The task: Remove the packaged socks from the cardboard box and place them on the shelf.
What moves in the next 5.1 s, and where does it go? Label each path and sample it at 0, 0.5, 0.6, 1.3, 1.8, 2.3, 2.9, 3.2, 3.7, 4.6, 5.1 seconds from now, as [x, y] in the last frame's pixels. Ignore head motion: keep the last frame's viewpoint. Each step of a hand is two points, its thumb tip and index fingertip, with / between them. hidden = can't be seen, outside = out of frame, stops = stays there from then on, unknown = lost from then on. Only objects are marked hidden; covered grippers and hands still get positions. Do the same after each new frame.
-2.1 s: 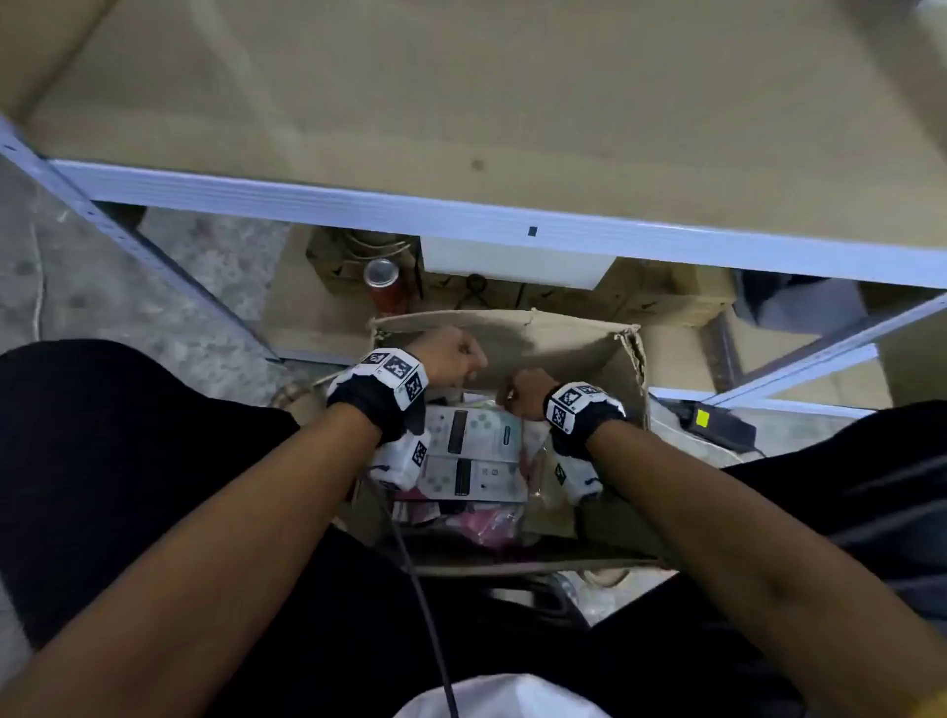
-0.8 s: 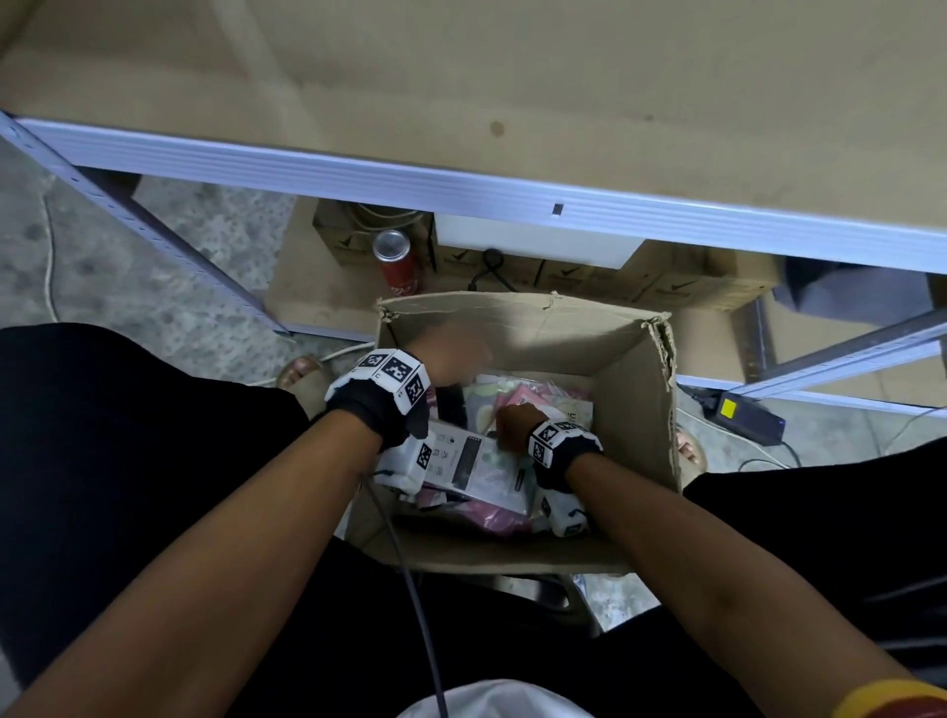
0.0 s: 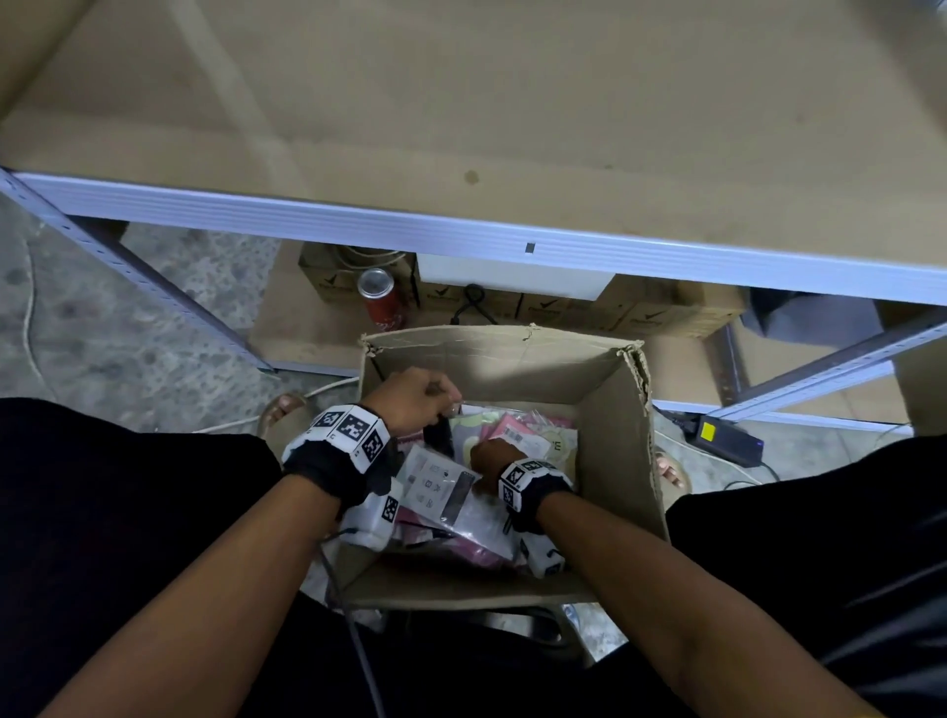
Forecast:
teal and white sock packs: [459, 500] [462, 508] [461, 511] [461, 517] [543, 439] [558, 441] [556, 445] [557, 445] [548, 448] [570, 462] [716, 491]
pink and white sock packs: hidden hidden hidden hidden [492, 501] [500, 489] [464, 466] [453, 471] [455, 469] [455, 469] [452, 485]
left hand: [452, 396]/[461, 403] [446, 406]/[454, 410] [445, 408]/[455, 411] [442, 408]/[452, 411] [469, 426]/[461, 441] [484, 462]/[471, 443] [447, 448]/[430, 450] [441, 477]/[421, 453] [443, 464]/[423, 448] [450, 436]/[447, 397] [446, 407]/[443, 330]
right hand: [482, 473]/[482, 461] [486, 495]/[487, 462] [485, 500]/[487, 466] [484, 494]/[485, 471] [556, 419]/[567, 422] [573, 419]/[576, 425] [571, 422]/[571, 424] [570, 428]/[573, 427] [554, 432]/[561, 436] [578, 420]/[592, 404] [725, 375]/[737, 371]

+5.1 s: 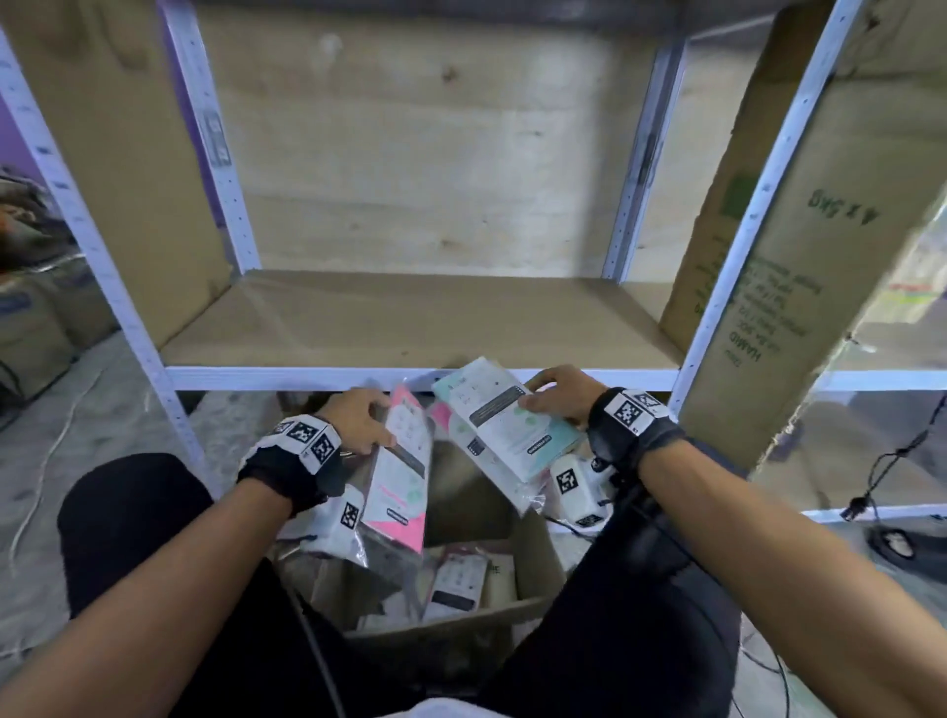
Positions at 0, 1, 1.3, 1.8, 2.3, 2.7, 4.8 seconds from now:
teal and white sock packs: [505, 420] [423, 320] [382, 309] [343, 291] stops
pink and white sock packs: [398, 474] [343, 343] [310, 328] [287, 306] [284, 292] [272, 290] [272, 290]
left hand: [394, 443]/[392, 411] [323, 330]/[327, 318] [287, 311]/[291, 307] [260, 285]/[262, 273] [271, 265]/[270, 264] [292, 275]/[301, 281] [398, 597]/[389, 606]
right hand: [519, 399]/[525, 398] [434, 314]/[447, 309] [399, 307]/[403, 302] [355, 292]/[370, 283] [362, 281]/[374, 280] [409, 305]/[405, 304] [457, 584]/[479, 567]

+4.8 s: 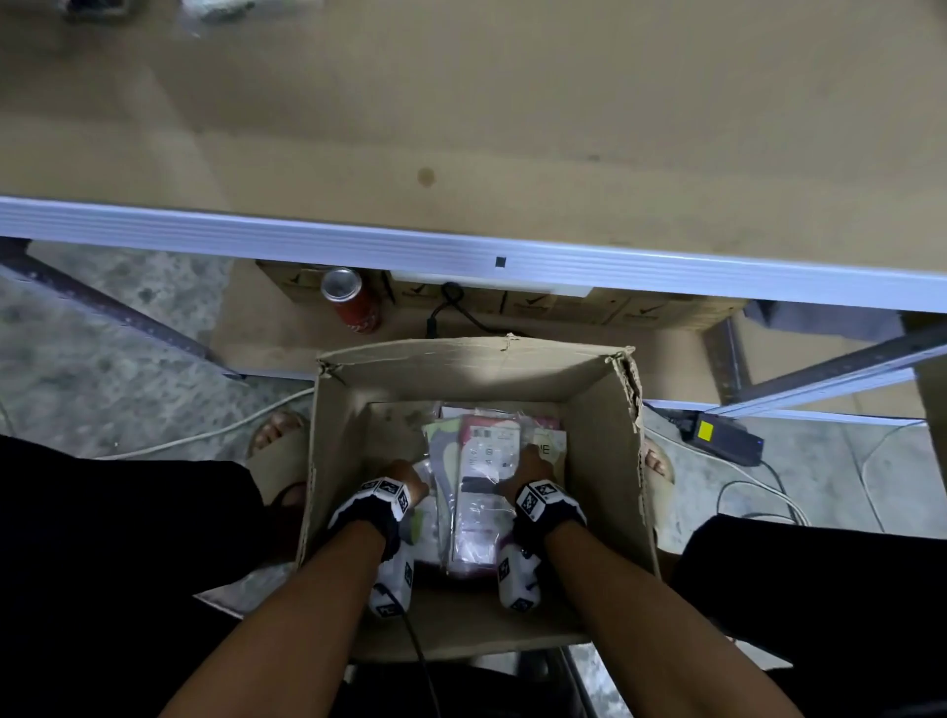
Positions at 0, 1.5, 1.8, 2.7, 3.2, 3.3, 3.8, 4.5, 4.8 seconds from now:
yellow-green and grey EVE sock pack: [441, 474] [460, 482] [449, 489] [470, 470] [447, 486] [440, 490] [300, 402] outside outside
pink and white sock pack bundle: [482, 489] [517, 482] [532, 461] [524, 453] [551, 457] [586, 478] [742, 482] outside outside
left hand: [423, 484]/[413, 483] [442, 482]/[445, 488] [425, 474]/[417, 469] [464, 458]/[442, 432] [441, 457]/[407, 463] [433, 451]/[395, 465] [263, 292]/[158, 334] outside outside
right hand: [495, 481]/[524, 453] [532, 469]/[542, 463] [543, 455]/[552, 441] [533, 456]/[550, 432] [566, 442]/[580, 408] [605, 437]/[605, 409] [805, 367]/[798, 283] outside outside

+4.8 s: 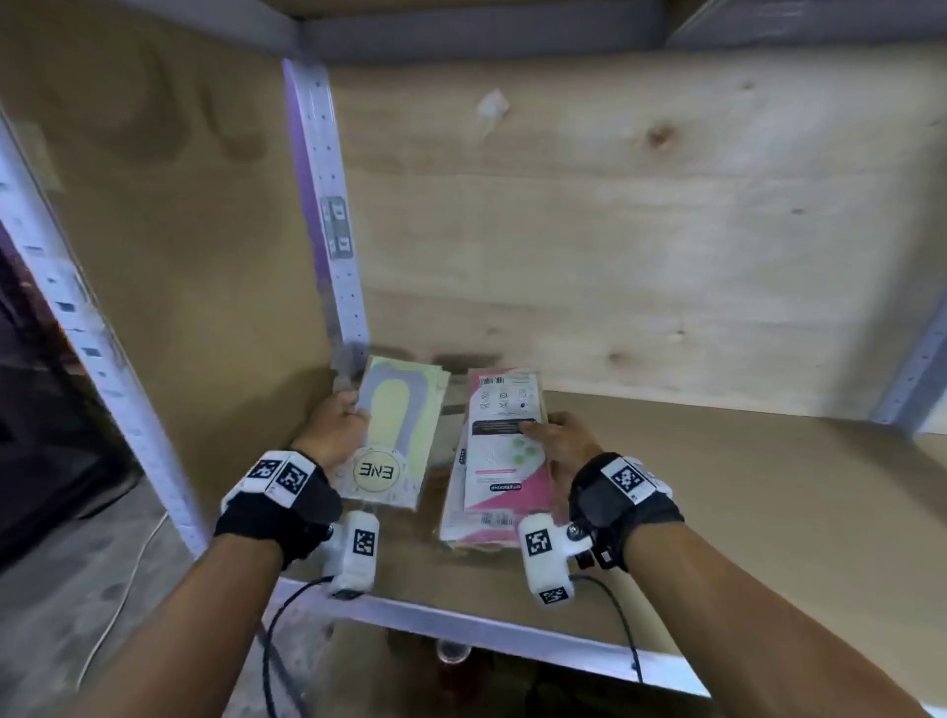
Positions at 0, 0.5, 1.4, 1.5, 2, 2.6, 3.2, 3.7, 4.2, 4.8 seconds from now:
pink and white sock pack bundle: [500, 453] [464, 425] [454, 425] stops
left hand: [363, 410]/[372, 403] [366, 403]/[374, 403] [412, 436]/[418, 443] [440, 476]/[443, 486] outside outside outside outside outside outside
right hand: [520, 430]/[525, 429] [481, 407]/[479, 406] [546, 476]/[540, 468] [579, 520]/[573, 513] outside outside outside outside outside outside

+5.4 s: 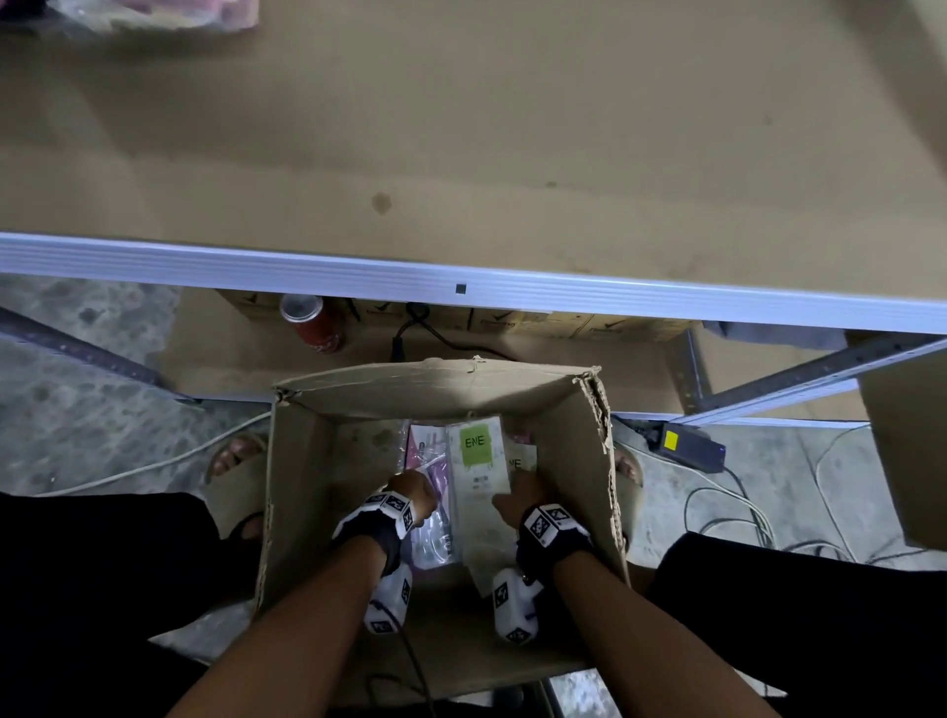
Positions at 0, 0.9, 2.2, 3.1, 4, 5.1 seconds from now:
white EVE sock pack with green label: [481, 496] [522, 481] [503, 537] [736, 460] outside outside
green and beige EVE sock pack: [519, 466] hidden [388, 484] [245, 222] outside outside
left hand: [428, 495]/[431, 508] [492, 503]/[464, 465] [376, 476]/[374, 481] [129, 98]/[22, 43] outside outside
right hand: [498, 498]/[502, 487] [522, 492]/[534, 472] [539, 484]/[544, 469] [750, 223]/[800, 190] outside [389, 98]/[388, 94]

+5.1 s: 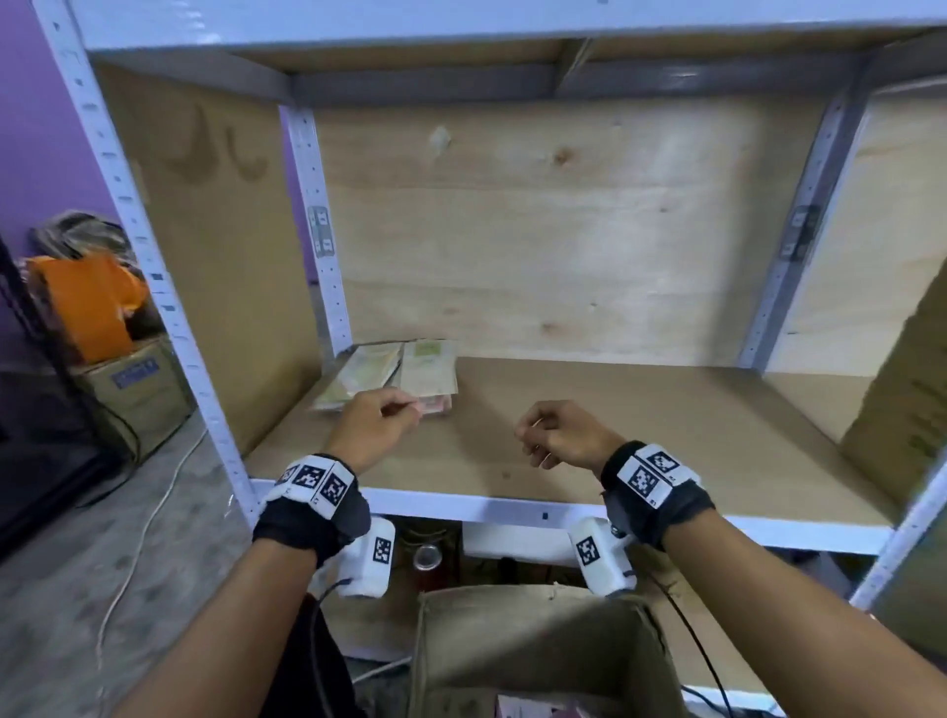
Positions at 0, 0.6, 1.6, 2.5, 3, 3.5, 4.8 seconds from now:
left hand: [421, 411]/[423, 411] [525, 607]/[523, 616] outside outside outside outside/[546, 695] outside
right hand: [523, 435]/[523, 434] [601, 624]/[601, 633] outside outside/[545, 714] outside outside outside

